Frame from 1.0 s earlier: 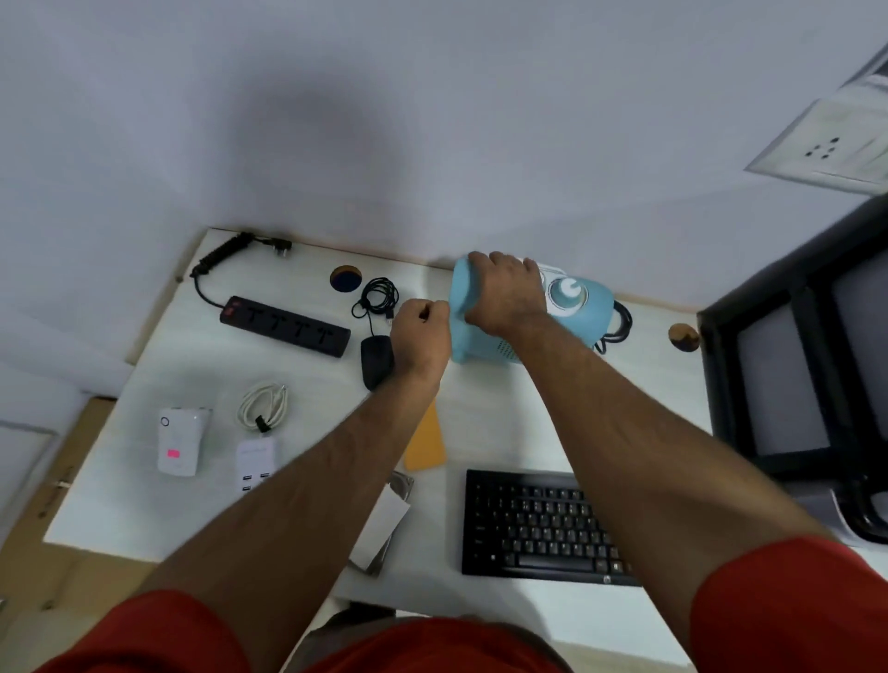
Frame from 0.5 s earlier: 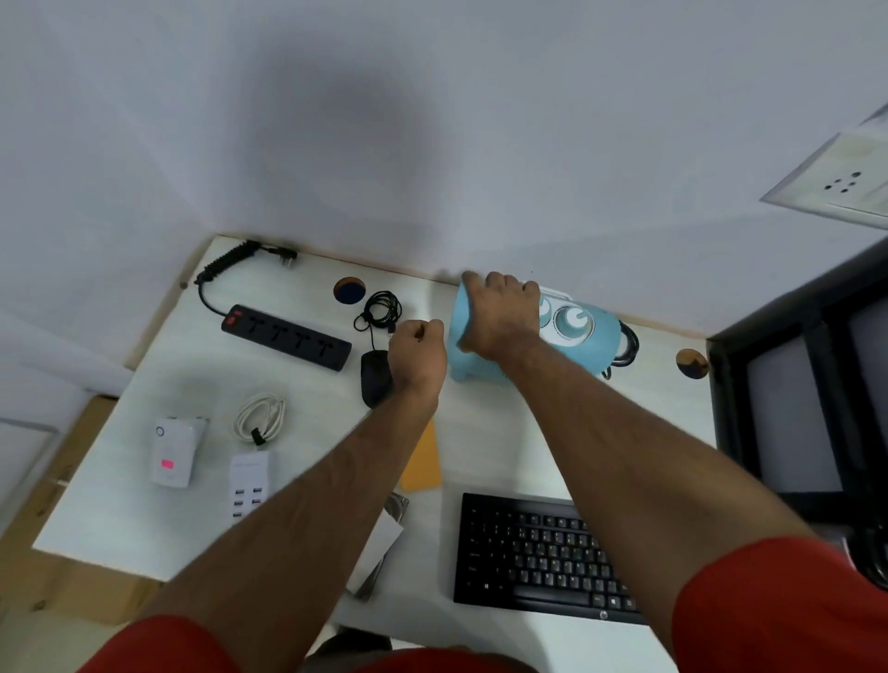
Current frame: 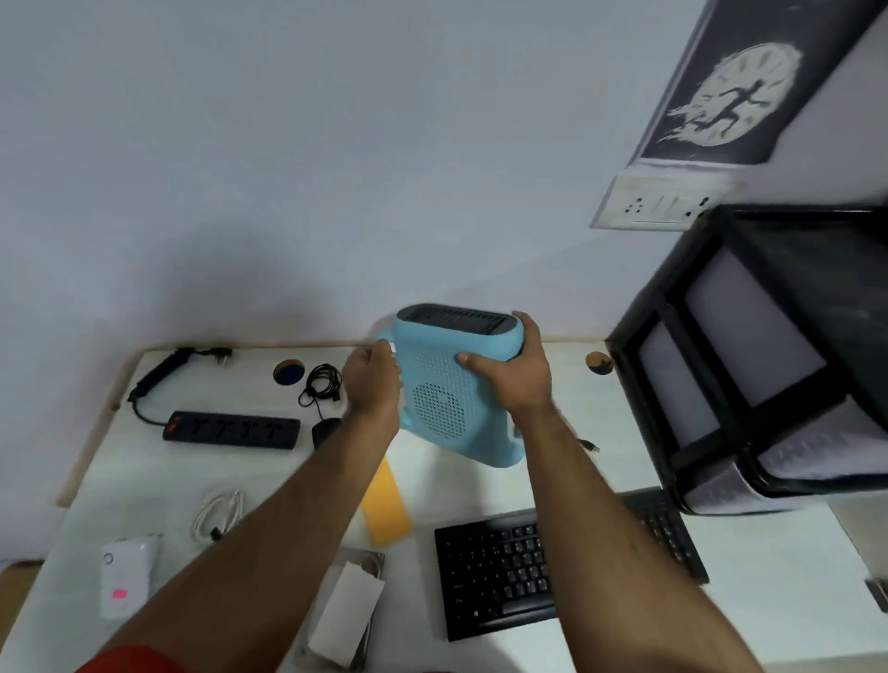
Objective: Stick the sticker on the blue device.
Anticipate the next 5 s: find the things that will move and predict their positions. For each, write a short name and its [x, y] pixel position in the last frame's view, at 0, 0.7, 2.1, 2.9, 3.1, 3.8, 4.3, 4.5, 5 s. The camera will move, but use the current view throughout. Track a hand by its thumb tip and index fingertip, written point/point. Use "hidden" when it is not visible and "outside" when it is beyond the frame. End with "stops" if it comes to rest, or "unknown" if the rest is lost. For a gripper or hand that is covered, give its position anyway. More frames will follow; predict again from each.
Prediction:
blue fan heater: [455, 384] [479, 375] [480, 375] [476, 376] [477, 378] [481, 379] [498, 363] [527, 343] [518, 378]
left hand: [385, 353]/[391, 361] [392, 318]/[394, 334] [386, 343]/[416, 320] [382, 353]/[415, 340] [389, 357]/[422, 337] [388, 362]/[416, 346] [446, 338]/[437, 309] [485, 336]/[492, 268] [469, 387]/[458, 328]
right hand: [459, 356]/[505, 318] [548, 372]/[569, 341] [547, 367]/[564, 332] [540, 367]/[557, 336] [542, 367]/[557, 337] [546, 364]/[564, 336] [525, 341]/[571, 294] [526, 326]/[567, 258] [486, 366]/[496, 298]

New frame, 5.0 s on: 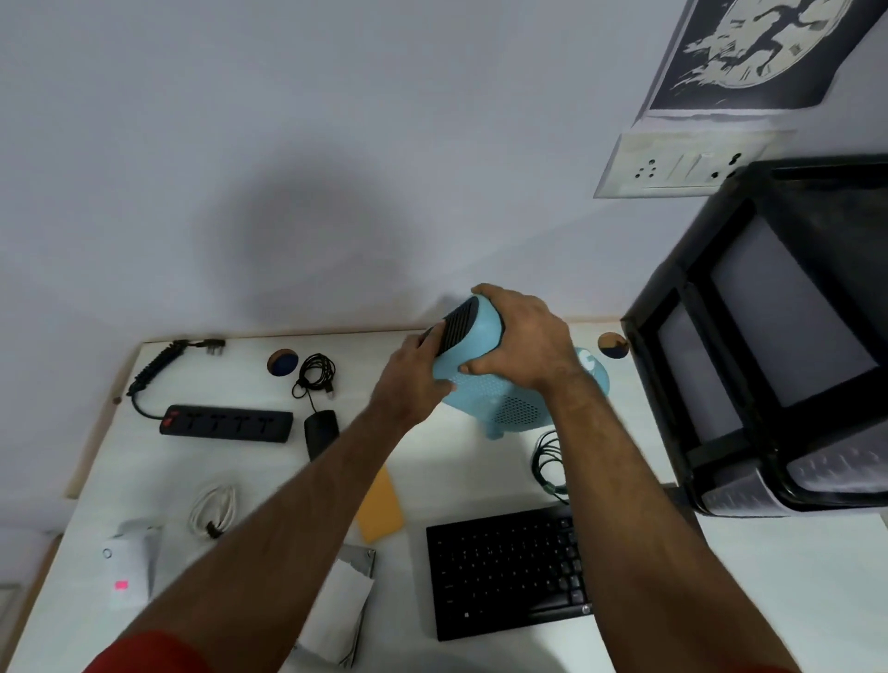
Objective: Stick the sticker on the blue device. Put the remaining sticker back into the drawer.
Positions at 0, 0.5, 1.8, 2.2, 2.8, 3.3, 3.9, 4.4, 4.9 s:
blue fan heater: [506, 375] [485, 367] [467, 373] stops
white sticker sheet: [337, 611] [337, 611] [337, 604] [354, 589] [807, 662] outside outside outside outside
lavender plastic drawer: [812, 347] [812, 347] [812, 347] [812, 347] [812, 347] [770, 358] [750, 378] [744, 408] [737, 418]
left hand: [451, 386]/[439, 321] [436, 400]/[410, 356] [329, 613]/[312, 573] [350, 582]/[337, 557] [772, 646]/[777, 641] outside outside outside outside
right hand: [463, 368]/[477, 289] [413, 382]/[408, 322] [337, 604]/[367, 587] [365, 589]/[371, 594] [864, 652]/[851, 645] outside outside outside outside

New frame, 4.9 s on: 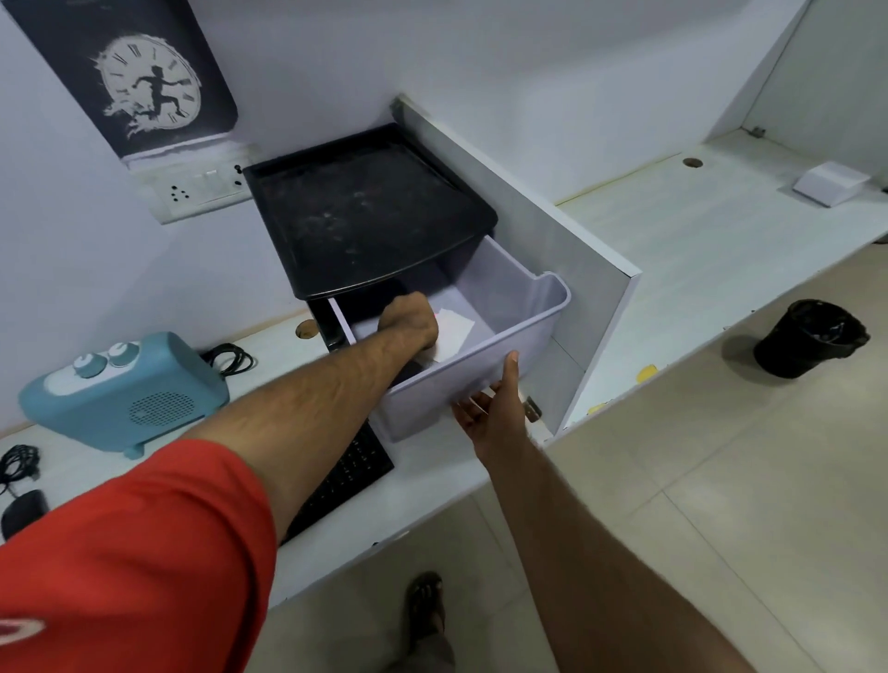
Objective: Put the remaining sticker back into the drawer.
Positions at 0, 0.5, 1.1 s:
white sticker sheet: [450, 334] [430, 311] hidden
lavender plastic drawer: [458, 347] [452, 327] [448, 308]
left hand: [423, 325]/[418, 320] [421, 336]/[421, 332] [354, 311]/[348, 312]
right hand: [506, 355]/[479, 374] [480, 333]/[454, 357] [434, 302]/[428, 298]

